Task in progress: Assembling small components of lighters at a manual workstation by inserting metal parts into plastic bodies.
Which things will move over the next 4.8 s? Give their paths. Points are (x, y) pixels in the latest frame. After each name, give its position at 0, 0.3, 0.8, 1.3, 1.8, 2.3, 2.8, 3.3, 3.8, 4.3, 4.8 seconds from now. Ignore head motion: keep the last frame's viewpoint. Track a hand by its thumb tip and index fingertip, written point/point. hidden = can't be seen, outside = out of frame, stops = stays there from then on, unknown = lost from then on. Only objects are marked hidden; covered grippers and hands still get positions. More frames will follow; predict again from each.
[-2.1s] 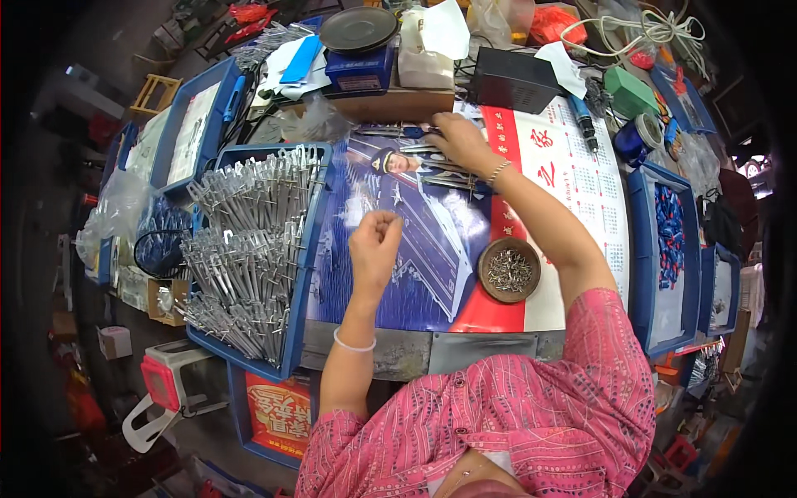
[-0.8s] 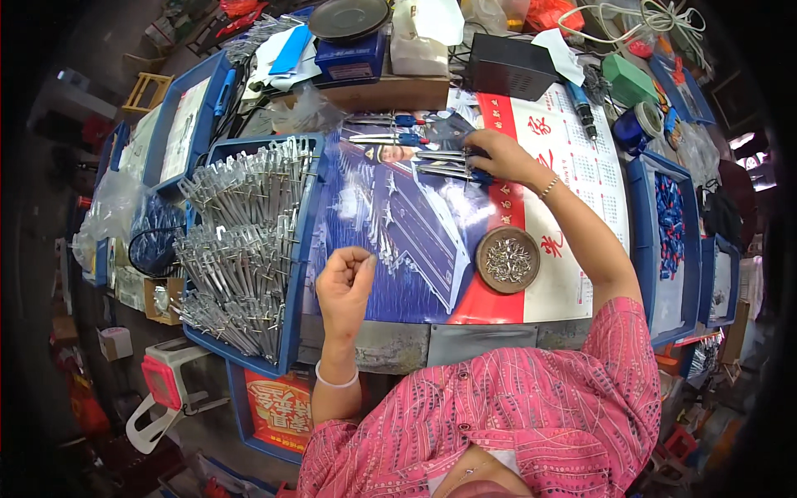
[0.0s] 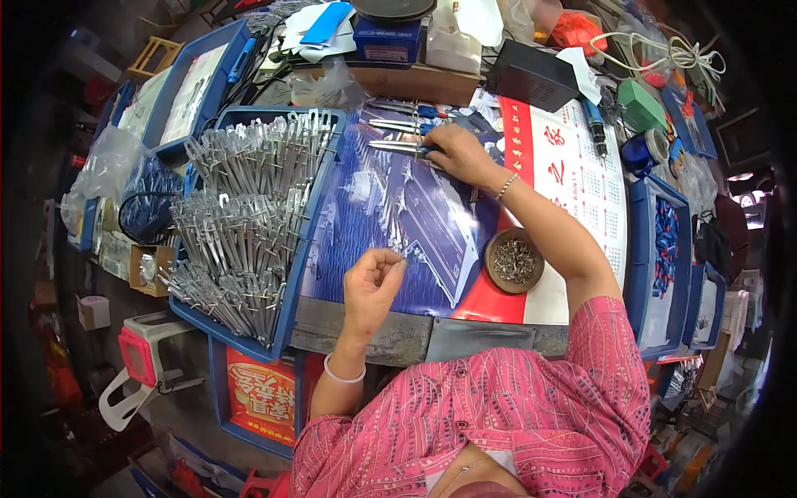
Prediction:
metal compass with blue and red head: hidden hidden (461, 175) (400, 162) stops
right hand: (434, 156)/(433, 144) (432, 155)/(433, 143) (482, 185)/(477, 168) (425, 176)/(422, 160) (461, 251)/(451, 262) (517, 284)/(504, 271) (501, 311)/(496, 309) (406, 327)/(398, 322) (426, 334)/(425, 325) stops

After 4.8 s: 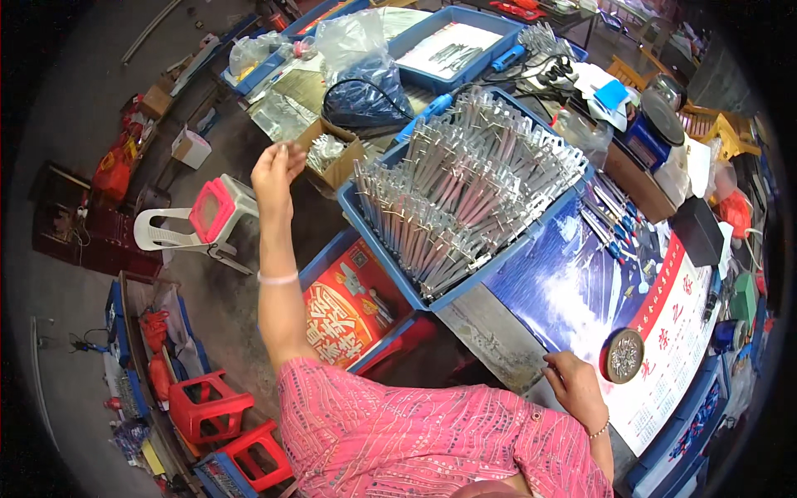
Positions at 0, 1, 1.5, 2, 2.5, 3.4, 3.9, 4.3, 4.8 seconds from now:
silver metal compass legs with crossbar: hidden hidden hidden hidden (439, 241) (588, 379) (601, 364) (591, 383) (584, 384)
left hand: (286, 148)/(295, 146) (577, 334)/(580, 326) (439, 281)/(440, 273) (453, 240)/(448, 221) (440, 245)/(442, 233) (603, 368)/(606, 359) (594, 379)/(599, 365) (580, 396)/(584, 394) (577, 394)/(575, 396)
right hand: (549, 373)/(552, 362) (597, 410)/(600, 400) (584, 386)/(584, 376) (561, 387)/(562, 375) (556, 392)/(559, 376) (582, 381)/(593, 366) (604, 367)/(606, 357) (612, 368)/(609, 365) (606, 369)/(602, 378)

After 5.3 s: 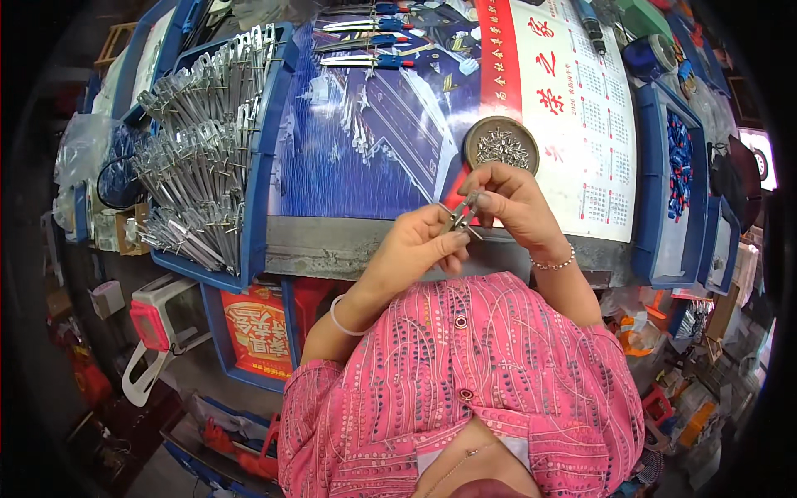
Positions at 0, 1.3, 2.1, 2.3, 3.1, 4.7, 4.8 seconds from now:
silver metal compass legs with crossbar: (457, 222) (449, 231) (496, 235) (487, 231) (484, 214) (502, 222) (482, 225)
blue plastic cap with red tip: hidden hidden hidden hidden hidden (563, 188) (525, 179)
left hand: (459, 232)/(462, 233) (447, 197)/(462, 222) (493, 203)/(513, 228) (488, 200)/(506, 224) (485, 181)/(499, 201) (506, 185)/(526, 212) (486, 186)/(507, 210)
right hand: (474, 192)/(474, 198) (472, 203)/(469, 206) (527, 198)/(520, 205) (516, 192)/(515, 199) (656, 234)/(651, 232) (584, 165)/(573, 164) (545, 148)/(534, 152)

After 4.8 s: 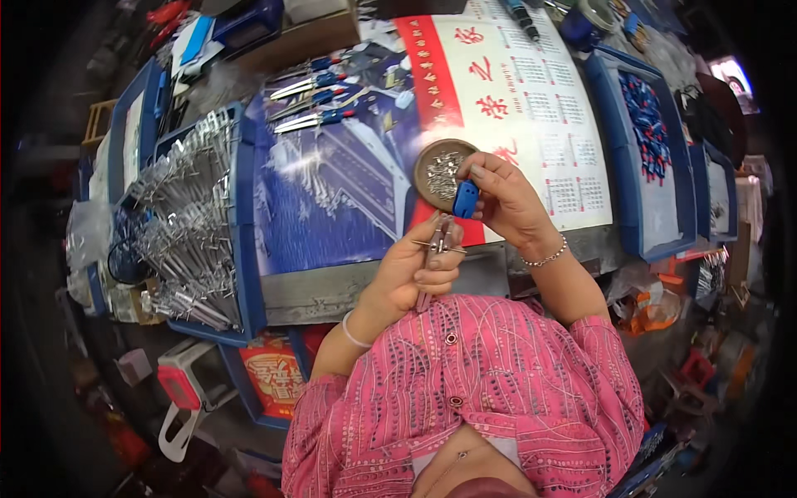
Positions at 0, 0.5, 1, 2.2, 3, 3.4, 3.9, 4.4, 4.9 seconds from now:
silver metal compass legs with crossbar: (436, 253) (429, 248) (430, 247) (434, 253) (423, 257) (420, 261) (419, 250) (415, 243) (376, 243)
blue plastic cap with red tip: (466, 199) (445, 201) (441, 212) (436, 212) (427, 223) (425, 230) (422, 218) (417, 209) (372, 206)
left hand: (434, 215)/(455, 233) (427, 214)/(451, 225) (423, 212)/(450, 228) (420, 216)/(449, 228) (412, 218)/(437, 234) (410, 216)/(439, 228) (404, 208)/(436, 222) (398, 197)/(430, 213) (359, 203)/(383, 215)
right hand: (479, 163)/(469, 170) (453, 170)/(445, 172) (450, 187)/(445, 187) (433, 181)/(431, 188) (423, 191)/(420, 199) (423, 202)/(423, 210) (418, 188)/(417, 198) (412, 173)/(408, 182) (455, 172)/(454, 158)

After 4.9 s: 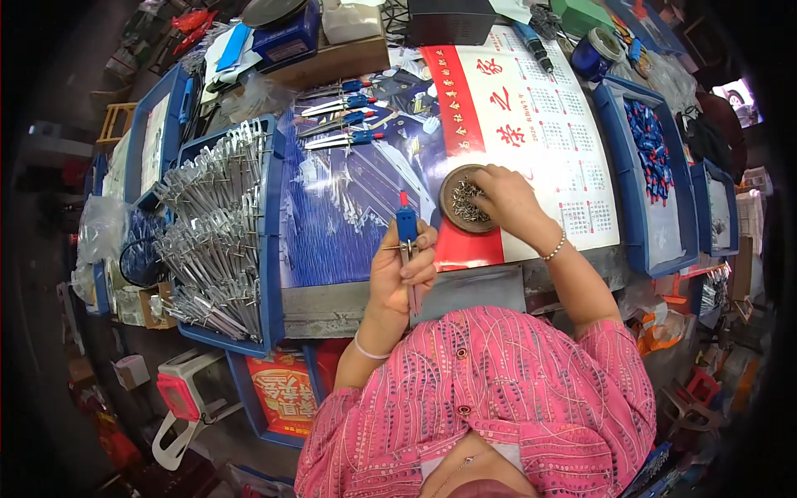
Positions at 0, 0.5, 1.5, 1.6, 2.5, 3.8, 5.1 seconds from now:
silver metal compass legs with crossbar: (408, 258) (424, 259) (441, 262) (441, 262) (451, 277) (452, 275) (415, 262)
blue plastic cap with red tip: (406, 223) (424, 226) (440, 227) (440, 227) (461, 243) (459, 242) (421, 231)
left hand: (392, 219)/(416, 231) (411, 223)/(432, 234) (421, 224)/(448, 235) (421, 224)/(449, 235) (441, 243)/(466, 240) (445, 242)/(464, 254) (406, 225)/(432, 234)
right hand: (478, 195)/(478, 182) (480, 188)/(482, 183) (449, 223)/(452, 220) (449, 224)/(453, 220) (461, 252)/(453, 227) (456, 242)/(453, 236) (468, 209)/(472, 200)

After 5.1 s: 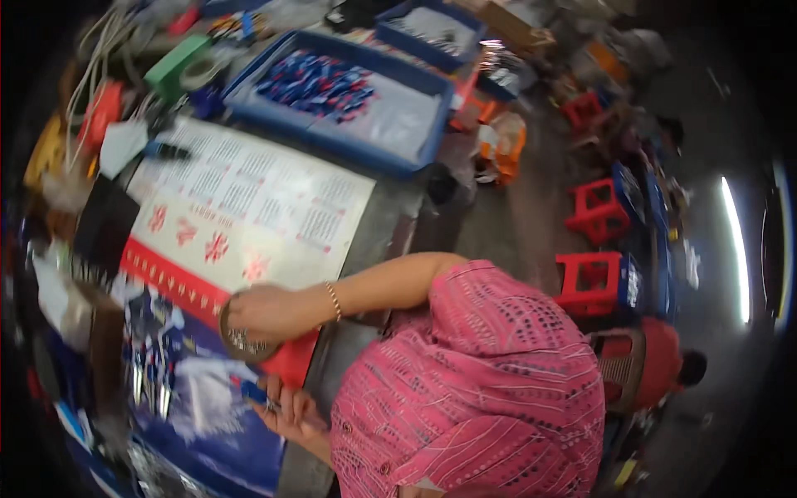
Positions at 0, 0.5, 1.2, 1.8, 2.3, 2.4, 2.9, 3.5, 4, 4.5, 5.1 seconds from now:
silver metal compass legs with crossbar: (279, 411) (305, 386) (297, 396) (293, 399) (286, 410) (287, 412) (295, 413) (290, 408) stops
blue plastic cap with red tip: (254, 392) (278, 373) (268, 386) (265, 388) (259, 395) (259, 399) (266, 398) (264, 389) stops
left hand: (245, 399)/(260, 387) (271, 377)/(289, 361) (266, 384)/(283, 376) (263, 386)/(276, 381) (253, 400)/(264, 391) (251, 404)/(265, 394) (259, 411)/(280, 391) (256, 399)/(270, 386) (253, 401)/(267, 389) (250, 396)/(278, 395) (255, 393)/(265, 383)
right hand: (255, 337)/(249, 328) (209, 347)/(220, 359) (201, 376)/(215, 386) (200, 377)/(211, 385) (208, 384)/(210, 382) (236, 394)/(232, 386) (262, 409)/(258, 404) (257, 360)/(252, 354) (254, 313)/(250, 308) (250, 357)/(248, 351) (251, 381)/(241, 373)

